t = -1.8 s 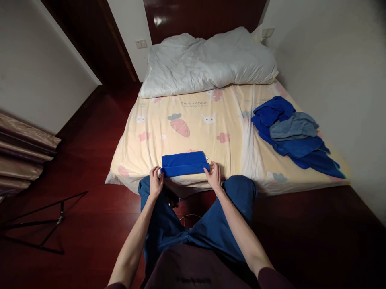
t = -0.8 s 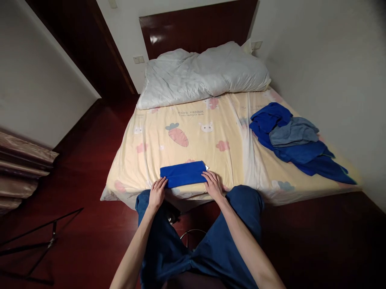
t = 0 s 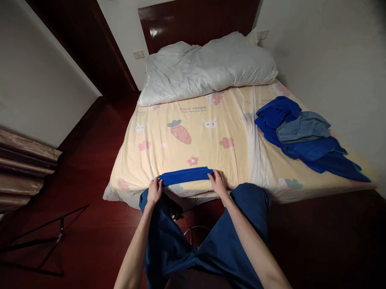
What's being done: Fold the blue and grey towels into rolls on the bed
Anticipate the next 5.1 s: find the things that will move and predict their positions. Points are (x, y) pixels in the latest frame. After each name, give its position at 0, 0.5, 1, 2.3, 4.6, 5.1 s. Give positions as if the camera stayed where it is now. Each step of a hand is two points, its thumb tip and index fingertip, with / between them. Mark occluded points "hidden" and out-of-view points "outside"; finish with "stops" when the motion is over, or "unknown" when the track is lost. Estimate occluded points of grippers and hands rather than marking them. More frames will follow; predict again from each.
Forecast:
royal blue towel: (185, 175) (185, 175) (186, 173) (162, 167) hidden hidden
left hand: (161, 179)/(161, 177) (163, 183)/(163, 176) (172, 188)/(176, 178) (148, 162)/(148, 163) unknown
right hand: (209, 173)/(209, 171) (208, 175)/(205, 170) (205, 178)/(202, 171) (184, 176)/(181, 172) (302, 175)/(304, 172) (304, 140)/(301, 139)

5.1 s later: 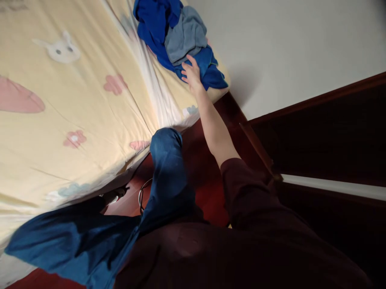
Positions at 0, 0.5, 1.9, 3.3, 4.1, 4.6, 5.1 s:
grey towel with white lettering: (186, 35) hidden (76, 267) outside outside (57, 180) outside

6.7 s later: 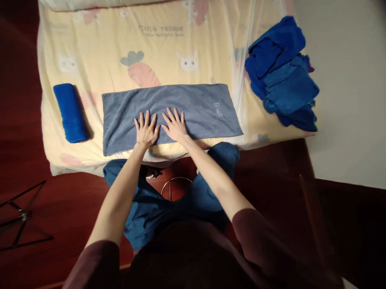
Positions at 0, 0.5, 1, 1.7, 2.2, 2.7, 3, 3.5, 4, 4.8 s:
left hand: (159, 126)/(155, 114) (147, 127)/(138, 114) (135, 126)/(128, 116) (162, 108)/(162, 98) (123, 98)/(119, 90) (106, 85)/(106, 86) (135, 98)/(132, 87) (126, 94)/(120, 85) (117, 117)/(110, 107) (120, 114)/(112, 102)
right hand: (160, 127)/(162, 112) (178, 122)/(180, 108) (221, 117)/(224, 107) (167, 107)/(167, 97) (214, 93)/(218, 85) (214, 93)/(218, 85) (194, 96)/(197, 85) (216, 88)/(221, 81) (223, 112)/(227, 101) (222, 108)/(226, 99)

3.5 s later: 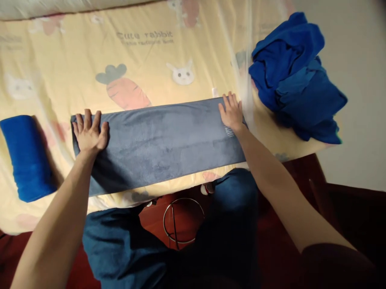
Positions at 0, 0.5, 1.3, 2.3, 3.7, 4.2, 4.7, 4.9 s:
left hand: (106, 123)/(98, 111) (95, 154)/(85, 141) (98, 152)/(87, 136) (95, 230)/(86, 213) (139, 145)/(146, 141) (163, 110)/(164, 107) (161, 101)/(160, 96) (159, 99)/(161, 93)
right hand: (219, 103)/(223, 94) (229, 131)/(232, 117) (228, 127)/(232, 115) (263, 175)/(258, 161) (172, 192)/(171, 174) (172, 188)/(174, 171) (173, 190)/(172, 175) (174, 191)/(172, 178)

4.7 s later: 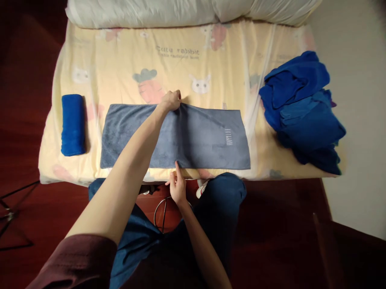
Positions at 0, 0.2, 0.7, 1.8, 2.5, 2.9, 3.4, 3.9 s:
grey towel with white lettering: (177, 136) (178, 135) (178, 142) (127, 240) (144, 226) (144, 87) (166, 137) (167, 137)
left hand: (179, 102)/(180, 98) (178, 100)/(180, 96) (166, 45)/(166, 47) unknown
right hand: (172, 175)/(174, 164) (173, 176)/(174, 165) (225, 183)/(229, 171) unknown

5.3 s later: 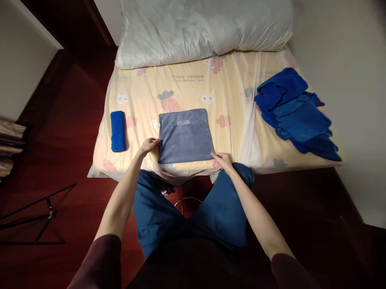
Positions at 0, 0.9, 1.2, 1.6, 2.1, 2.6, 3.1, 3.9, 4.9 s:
left hand: (162, 138)/(159, 143) (159, 112)/(159, 117) (170, 117)/(165, 111) (179, 129)/(174, 120) (180, 138)/(177, 129) (180, 130)/(176, 122) (174, 119)/(169, 113) (157, 171)/(156, 163) (161, 166)/(157, 166)
right hand: (211, 153)/(215, 160) (212, 149)/(219, 160) (211, 149)/(219, 160) (214, 147)/(217, 156) (188, 118)/(191, 112) (184, 124)/(184, 114) (197, 115)/(200, 108) (214, 162)/(214, 155) (211, 161)/(216, 162)

